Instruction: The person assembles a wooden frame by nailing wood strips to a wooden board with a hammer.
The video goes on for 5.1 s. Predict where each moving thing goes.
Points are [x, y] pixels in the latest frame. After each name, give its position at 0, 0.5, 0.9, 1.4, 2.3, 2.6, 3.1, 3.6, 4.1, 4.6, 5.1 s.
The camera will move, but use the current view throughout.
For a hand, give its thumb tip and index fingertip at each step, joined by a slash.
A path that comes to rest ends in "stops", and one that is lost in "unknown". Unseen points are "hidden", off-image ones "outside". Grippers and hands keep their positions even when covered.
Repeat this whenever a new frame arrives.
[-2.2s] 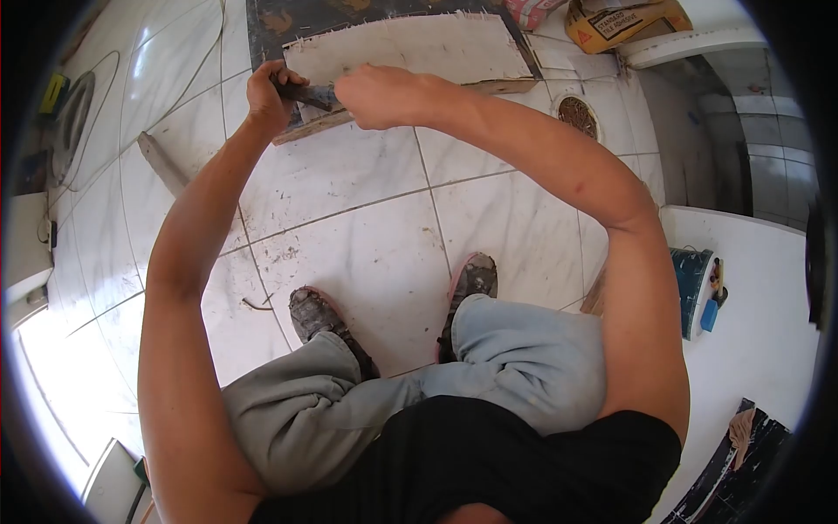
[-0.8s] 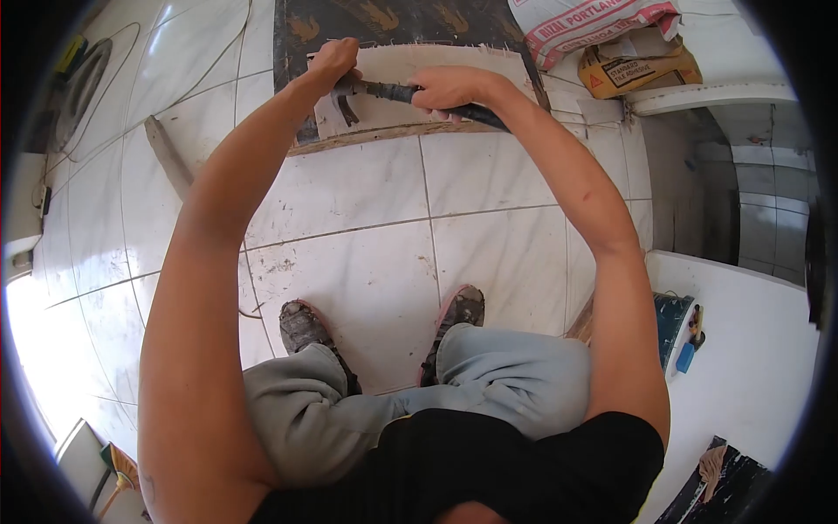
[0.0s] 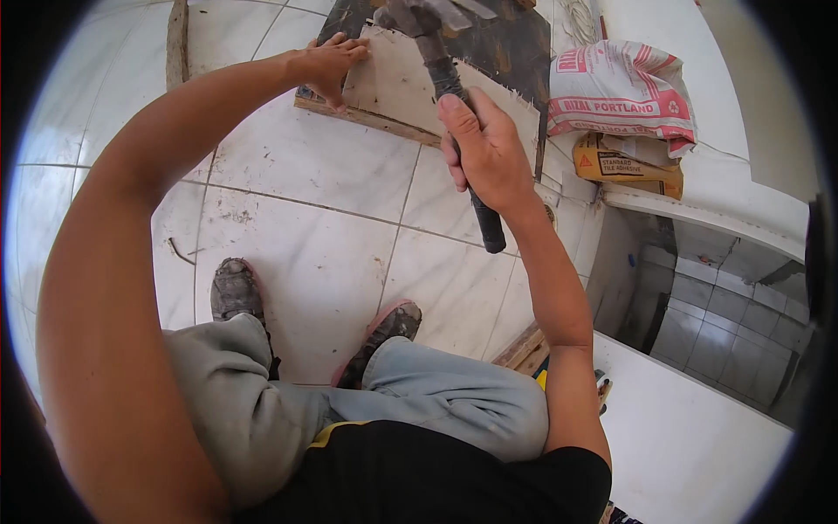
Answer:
claw hammer with black handle: [448, 89] [454, 119] [418, 138] [433, 194] [448, 269] [450, 275] stops
weathered grey wood strip: [177, 55] [177, 55] [177, 55] [177, 55] [464, 70] [488, 124] [478, 140] [475, 129] [477, 131] [499, 18] outside
left hand: [328, 109]/[366, 52] [332, 109]/[368, 53] [330, 108]/[368, 52] [338, 112]/[368, 53] [401, 81]/[441, 53] [441, 127]/[480, 109] [402, 124]/[437, 105] [410, 105]/[422, 84] [407, 118]/[433, 90] [470, 18]/[489, 2] outside
right hand: [443, 103]/[447, 133] [437, 129]/[439, 150] [427, 134]/[425, 159] [426, 204]/[439, 215] [446, 283]/[456, 284] [465, 276]/[471, 276] [540, 157]/[536, 158] [532, 149]/[531, 153] [526, 153]/[526, 154] [524, 114]/[537, 115] [520, 109]/[538, 109]

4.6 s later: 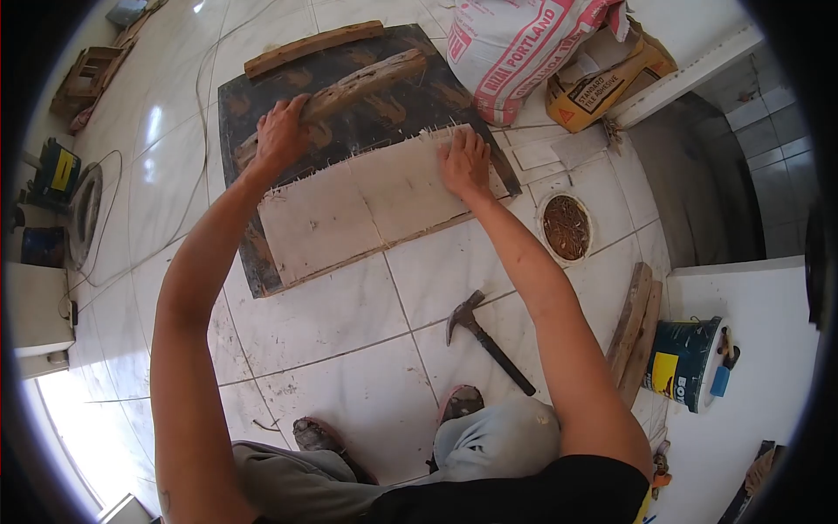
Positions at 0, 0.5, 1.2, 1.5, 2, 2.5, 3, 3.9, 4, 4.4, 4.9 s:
weathered grey wood strip: [334, 97] [314, 52] [327, 68] [365, 159] [396, 214] [379, 228] [387, 228] [369, 228] stops
bent rusty nail: [266, 426] [266, 426] [266, 426] [266, 426] [266, 426] [266, 426] [266, 426] [266, 426] [266, 426] [264, 403] [378, 233]
left hand: [309, 128]/[308, 98] [317, 53]/[313, 36] [330, 71]/[327, 54] [354, 178]/[344, 152] [396, 238]/[398, 199] [374, 255]/[384, 211] [378, 252]/[390, 212] [227, 377]/[227, 373] [234, 391]/[234, 387] [255, 406]/[254, 405] [381, 241]/[379, 232]
right hand: [445, 146]/[461, 132] [439, 145]/[456, 126] [439, 145]/[457, 126] [474, 144]/[481, 135] [503, 174]/[514, 175] [486, 198]/[500, 197] [487, 202]/[498, 202] [462, 225]/[457, 191] [466, 224]/[460, 188] [479, 315]/[496, 308] [487, 332]/[496, 328]

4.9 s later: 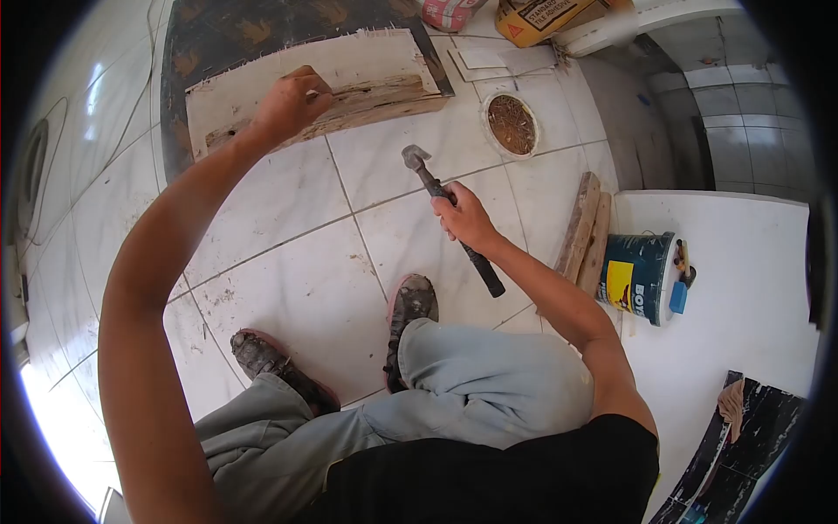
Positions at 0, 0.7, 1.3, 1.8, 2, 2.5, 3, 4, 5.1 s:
claw hammer with black handle: [448, 206] [389, 269] [391, 293] [391, 293] [391, 293] [391, 293] [377, 285] [442, 233] [463, 201]
brown wood plank with nail holes: [579, 233] [579, 233] [578, 242] [464, 185] [453, 180] [432, 206] [414, 197] [388, 189] [388, 189]
bent rusty nail: [322, 93] hidden hidden [408, 137] [393, 159] [382, 151] [371, 143] hidden hidden
left hand: [325, 97]/[323, 92] [310, 93]/[309, 87] [256, 60]/[249, 59] [386, 145]/[381, 141] [376, 167]/[372, 164] [372, 219]/[377, 209] [354, 148]/[349, 143] [368, 186]/[367, 179] [369, 185]/[368, 179]
right hand: [436, 201]/[445, 199] [399, 289]/[398, 275] [556, 260]/[582, 263] [433, 212]/[426, 217] [426, 221]/[420, 225] [459, 201]/[444, 210] [371, 299]/[373, 282] [443, 236]/[443, 254] [462, 208]/[459, 235]

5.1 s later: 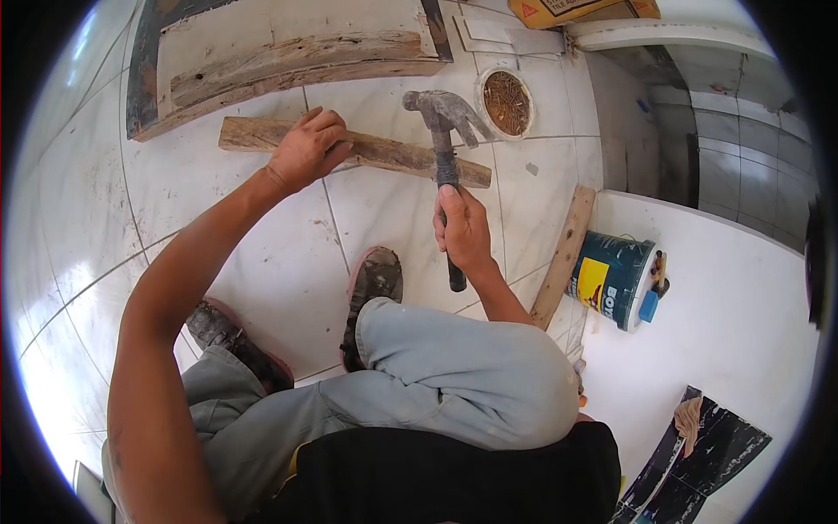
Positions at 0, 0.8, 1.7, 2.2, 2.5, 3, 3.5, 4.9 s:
claw hammer with black handle: [448, 177] [432, 190] [438, 178] [538, 76] [547, 52] [509, 50] [538, 31] [479, 40]
left hand: [345, 146]/[344, 139] [349, 151]/[350, 144] [385, 21]/[385, 22] [385, 20]/[387, 21] [386, 21]/[386, 20] [383, 20]/[386, 19] [382, 21]/[383, 20] [346, 60]/[340, 31]
right hand: [448, 186]/[440, 214] [430, 197]/[429, 222] [451, 178]/[436, 210] [559, 85]/[519, 109] [568, 54]/[527, 73] [524, 54]/[491, 79] [554, 27]/[515, 59] [495, 36]/[481, 78]

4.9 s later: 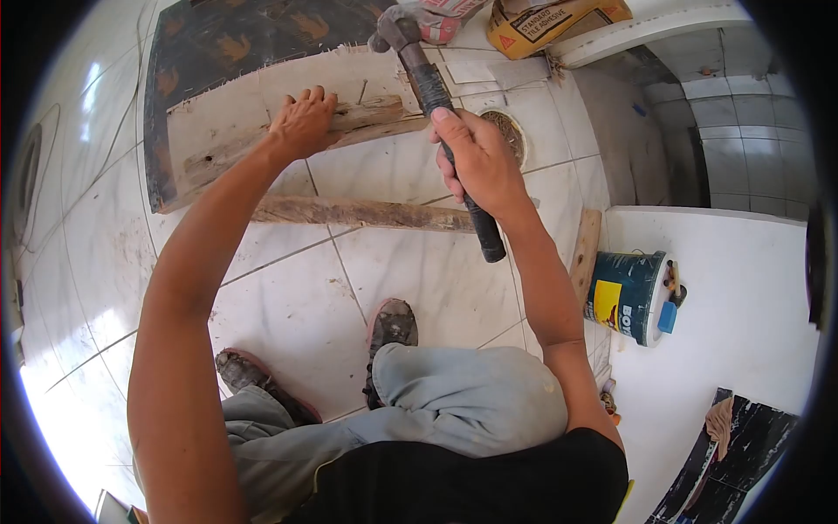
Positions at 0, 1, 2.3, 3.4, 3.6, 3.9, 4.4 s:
claw hammer with black handle: [437, 107] [475, 79] [418, 114] [403, 131] [487, 58] [405, 136] [356, 310]
weathered grey wood strip: [288, 131] [278, 132] [275, 130] [265, 138] [268, 135] [267, 137] [280, 131]
right hand: [442, 109]/[442, 147] [477, 86]/[463, 127] [447, 112]/[438, 151] [401, 140]/[414, 176] [483, 77]/[459, 126] [402, 142]/[414, 182] [367, 325]/[373, 313]

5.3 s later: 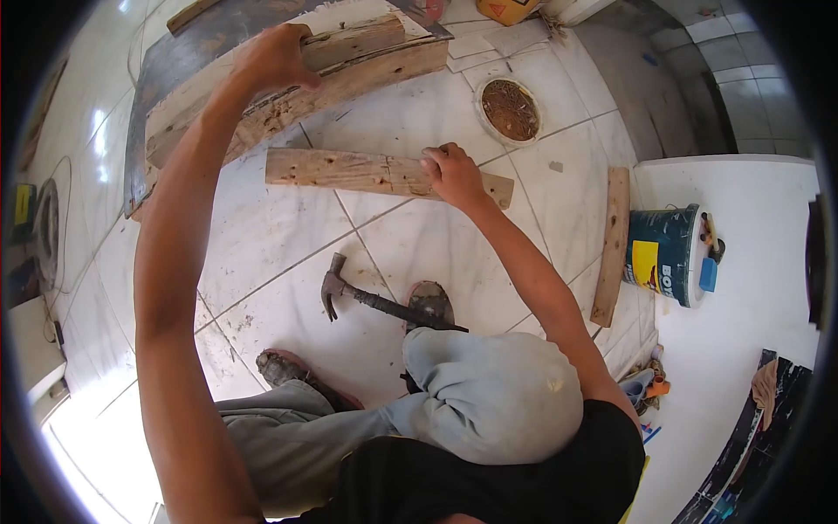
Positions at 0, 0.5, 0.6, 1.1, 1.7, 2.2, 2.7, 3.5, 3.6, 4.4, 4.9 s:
claw hammer with black handle: [386, 305] [386, 305] [386, 305] [438, 116] [429, 51] [396, 108] [401, 105] [389, 276] [382, 287] [373, 289] [384, 292]
weathered grey wood strip: [272, 68] [303, 106] [300, 110] [284, 120] [279, 125] [278, 127] [283, 127] [305, 116] [305, 116] [333, 94] [327, 106]
brown wood plank with nail holes: [386, 174] [407, 147] [413, 146] [413, 146] [413, 146] [413, 146] [413, 146] [413, 146] [413, 146] [413, 146] [401, 155]
dark board with pale plywood panel: [236, 52] [273, 59] [270, 61] [265, 63] [265, 63] [265, 63] [265, 63] [265, 63] [265, 63] [279, 52] [284, 59]
left hand: [310, 82]/[305, 45] [329, 119]/[321, 84] [328, 120]/[319, 85] [322, 128]/[306, 90] [313, 122]/[308, 91] [311, 124]/[310, 93] [317, 124]/[312, 92] [301, 131]/[295, 80] [255, 151]/[255, 93] [233, 175]/[224, 143] [250, 180]/[238, 145]
right hand: [421, 178]/[426, 155] [390, 191]/[405, 160] [377, 276]/[386, 245] [418, 156]/[427, 168] [458, 64]/[439, 93] [394, 92]/[414, 126] [404, 93]/[422, 129] [399, 295]/[405, 281] [394, 306]/[400, 289] [386, 322]/[396, 308] [434, 203]/[449, 160]

